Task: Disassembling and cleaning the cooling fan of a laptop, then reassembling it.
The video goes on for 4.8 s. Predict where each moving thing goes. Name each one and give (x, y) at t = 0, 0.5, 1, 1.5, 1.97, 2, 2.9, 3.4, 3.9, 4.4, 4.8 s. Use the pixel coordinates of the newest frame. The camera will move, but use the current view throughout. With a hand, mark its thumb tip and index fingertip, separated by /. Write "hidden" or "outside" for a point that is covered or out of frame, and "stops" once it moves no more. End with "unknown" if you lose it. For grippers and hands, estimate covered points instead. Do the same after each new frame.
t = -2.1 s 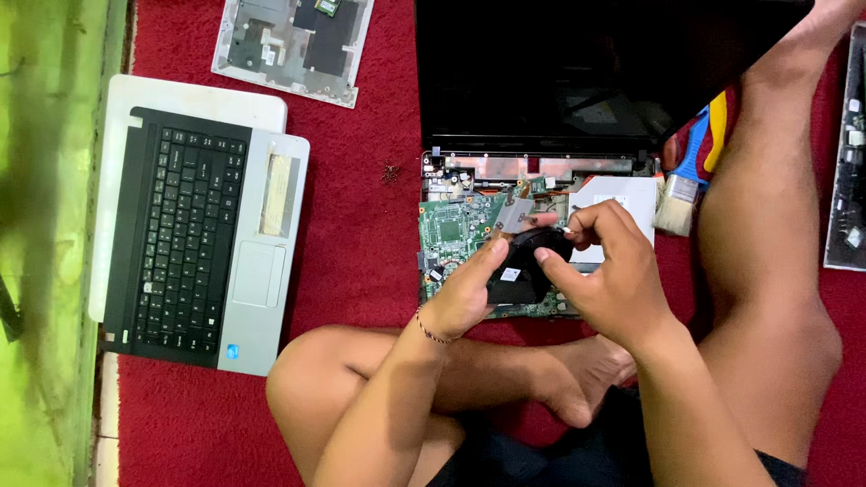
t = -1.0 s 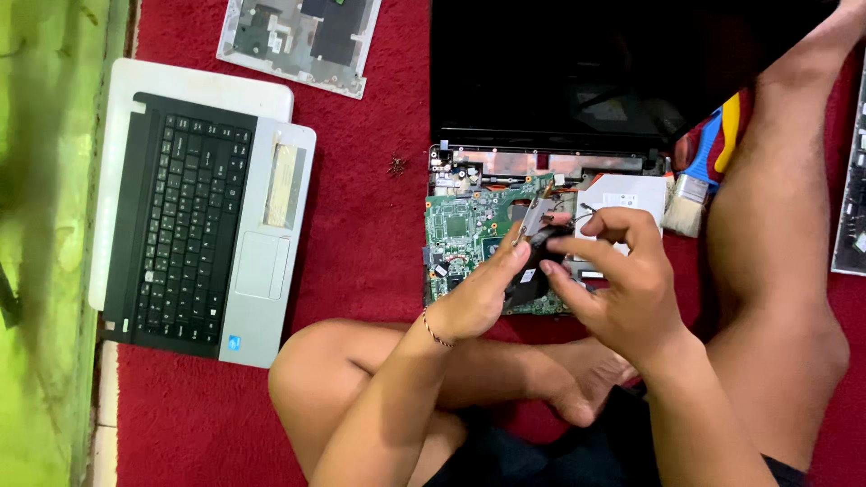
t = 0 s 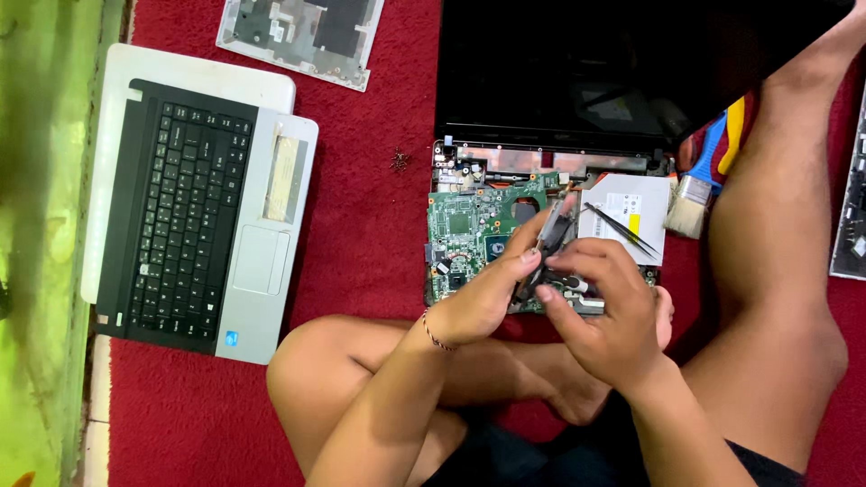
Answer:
black cooling fan with copper heat pipe: (547, 248) (548, 260) (548, 266) (543, 268) (546, 269) (546, 269) (537, 261) (529, 264) (524, 258) (529, 272) (550, 265)
left hand: (538, 248)/(566, 198) (532, 234)/(583, 215) (541, 249)/(577, 224) (527, 251)/(561, 238) (541, 256)/(578, 230) (540, 256)/(577, 229) (519, 219)/(575, 214) (475, 208)/(550, 213) (426, 222)/(535, 216) (514, 304)/(516, 241) (522, 315)/(551, 241)
right hand: (544, 283)/(551, 260) (563, 261)/(581, 231) (581, 256)/(594, 237) (586, 256)/(605, 245) (590, 264)/(607, 252) (590, 266)/(608, 253) (606, 277)/(613, 241) (648, 326)/(666, 305) (590, 314)/(656, 300) (535, 350)/(532, 337) (538, 307)/(538, 286)

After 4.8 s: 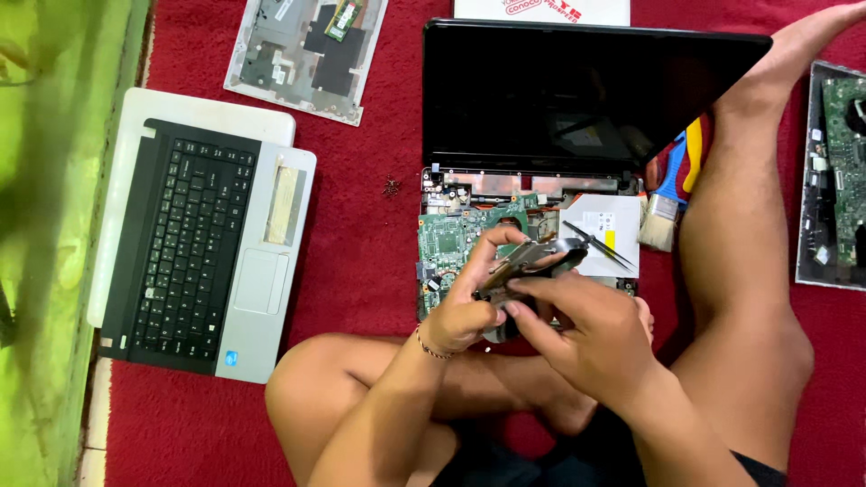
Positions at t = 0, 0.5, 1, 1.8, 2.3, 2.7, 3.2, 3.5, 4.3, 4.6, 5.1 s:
black cooling fan with copper heat pipe: (525, 269) (516, 269) (516, 262) (497, 249) (483, 217) (472, 220) (476, 214) (491, 211) (449, 196) (456, 200) (463, 216)
left hand: (503, 316)/(526, 249) (501, 315)/(516, 235) (505, 313)/(513, 234) (472, 265)/(499, 221) (466, 223)/(474, 196) (456, 225)/(451, 188) (458, 224)/(454, 196) (469, 222)/(473, 194) (431, 216)/(449, 181) (434, 215)/(453, 188) (444, 234)/(443, 202)
right hand: (515, 306)/(514, 288) (525, 286)/(527, 278) (517, 282)/(521, 276) (614, 252)/(618, 250) (637, 229)/(650, 225) (623, 233)/(624, 228) (600, 232)/(604, 220) (536, 249)/(538, 221) (344, 266)/(362, 269) (346, 244)/(355, 252) (534, 258)/(533, 210)

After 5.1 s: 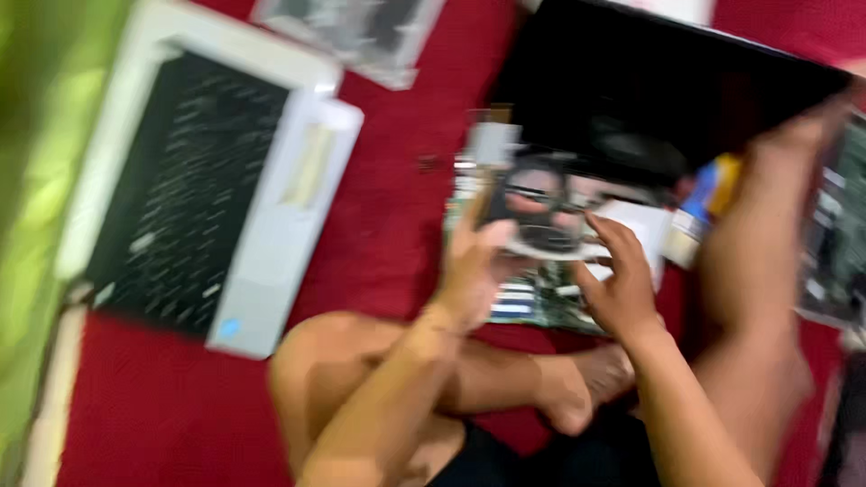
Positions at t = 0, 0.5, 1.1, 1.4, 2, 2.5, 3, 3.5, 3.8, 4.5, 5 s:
black cooling fan with copper heat pipe: (533, 210) (570, 248) (580, 241) (581, 233) (564, 237) (557, 227) (539, 222) (562, 235) (574, 244) (581, 258) (578, 257)
blue-handled paintbrush: (694, 210) (697, 217) (798, 241) (713, 277) (754, 267) (715, 266) (699, 295) (749, 271) (739, 264) (687, 259) (678, 237)
left hand: (511, 226)/(511, 190) (549, 256)/(559, 204) (571, 269)/(579, 197) (569, 278)/(584, 206) (566, 266)/(565, 199) (563, 240)/(550, 195) (534, 226)/(535, 200) (558, 236)/(556, 204) (566, 244)/(566, 222) (576, 257)/(579, 230) (575, 259)/(579, 236)
right hand: (578, 264)/(590, 214) (678, 240)/(698, 218) (778, 235)/(812, 244) (689, 281)/(709, 262) (738, 267)/(761, 248) (693, 267)/(715, 262) (674, 297)/(708, 290) (727, 259)/(743, 257) (709, 259)/(736, 251) (653, 250)/(674, 243) (656, 240)/(669, 229)

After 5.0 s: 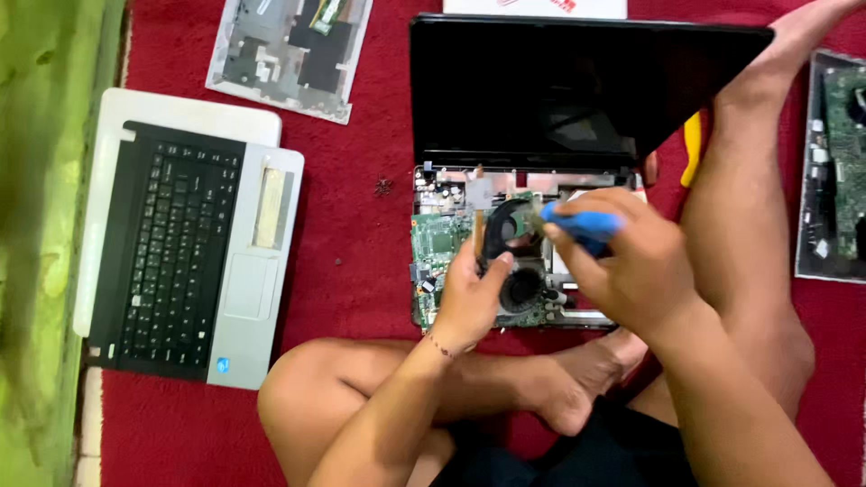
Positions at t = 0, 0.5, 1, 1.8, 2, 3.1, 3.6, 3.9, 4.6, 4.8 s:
blue-handled paintbrush: (566, 221) (581, 228) (568, 219) (582, 227) (639, 225) (681, 223) (659, 224) (681, 243) (641, 264) (622, 241)
left hand: (507, 255)/(508, 232) (499, 247)/(508, 222) (503, 250)/(506, 217) (506, 252)/(511, 223) (507, 253)/(511, 231) (516, 261)/(526, 232) (526, 277)/(537, 236) (515, 265)/(516, 232) (481, 235)/(503, 212) (469, 241)/(489, 221)
right hand: (554, 226)/(560, 214) (568, 238)/(577, 217) (560, 221)/(571, 211) (574, 231)/(572, 223) (615, 235)/(637, 218) (679, 221)/(694, 208) (653, 219)/(669, 213) (659, 245)/(688, 236) (635, 261)/(651, 245) (606, 236)/(622, 235)

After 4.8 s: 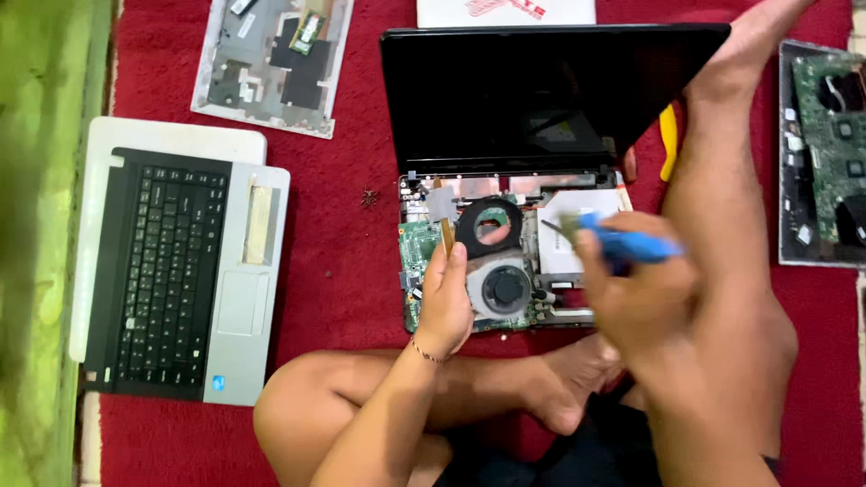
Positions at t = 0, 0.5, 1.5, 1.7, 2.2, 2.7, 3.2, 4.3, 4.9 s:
black cooling fan with copper heat pipe: (490, 250) (470, 234) (486, 246) (497, 254) (508, 258) (511, 263) (507, 274) (510, 296) (503, 289)
blue-handled paintbrush: (604, 238) (656, 252) (644, 229) stops
left hand: (458, 245)/(477, 225) (431, 229)/(438, 202) (442, 235)/(461, 212) (444, 233)/(486, 222) (502, 254)/(501, 238) (502, 268)/(500, 249) (505, 268)/(500, 258) (516, 298)/(512, 289) (501, 277)/(497, 276)
right hand: (588, 233)/(604, 232) (651, 246)/(669, 237) (612, 243)/(628, 210) (522, 314)/(525, 297) (542, 246)/(556, 237) (536, 259)/(545, 241) (529, 271)/(541, 256) (555, 282)/(557, 284) (554, 278)/(562, 238)

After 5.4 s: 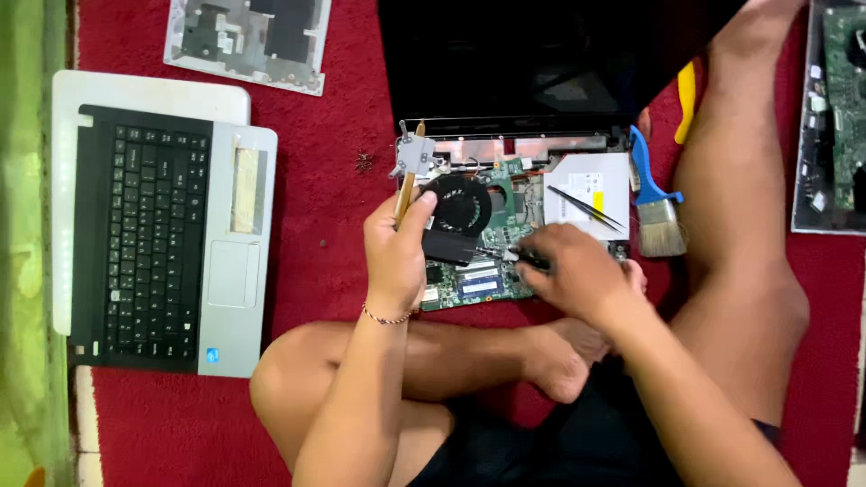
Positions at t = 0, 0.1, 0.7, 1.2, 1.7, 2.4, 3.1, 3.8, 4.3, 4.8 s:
black cooling fan with copper heat pipe: (452, 211) (449, 210) (438, 209) (445, 209) (444, 209) (452, 209) (449, 209) (533, 267) (528, 283) (449, 219)
small black and silver screwdriver: (525, 256) (522, 264) (521, 266) hidden hidden (581, 269) (561, 271) (448, 253) (429, 256) (579, 260)
left hand: (430, 193)/(425, 210) (426, 197)/(423, 207) (414, 194)/(411, 181) (422, 193)/(420, 184) (424, 193)/(422, 181) (432, 195)/(422, 174) (432, 202)/(421, 175) (512, 269)/(514, 210) (504, 285)/(511, 221) (431, 225)/(397, 190)
right hand: (521, 266)/(521, 243) (516, 271)/(515, 251) (515, 271)/(516, 261) (478, 257)/(487, 244) (505, 239)/(501, 236) (565, 266)/(563, 268) (549, 276)/(557, 258) (490, 269)/(492, 247) (436, 265)/(440, 253) (551, 263)/(563, 257)

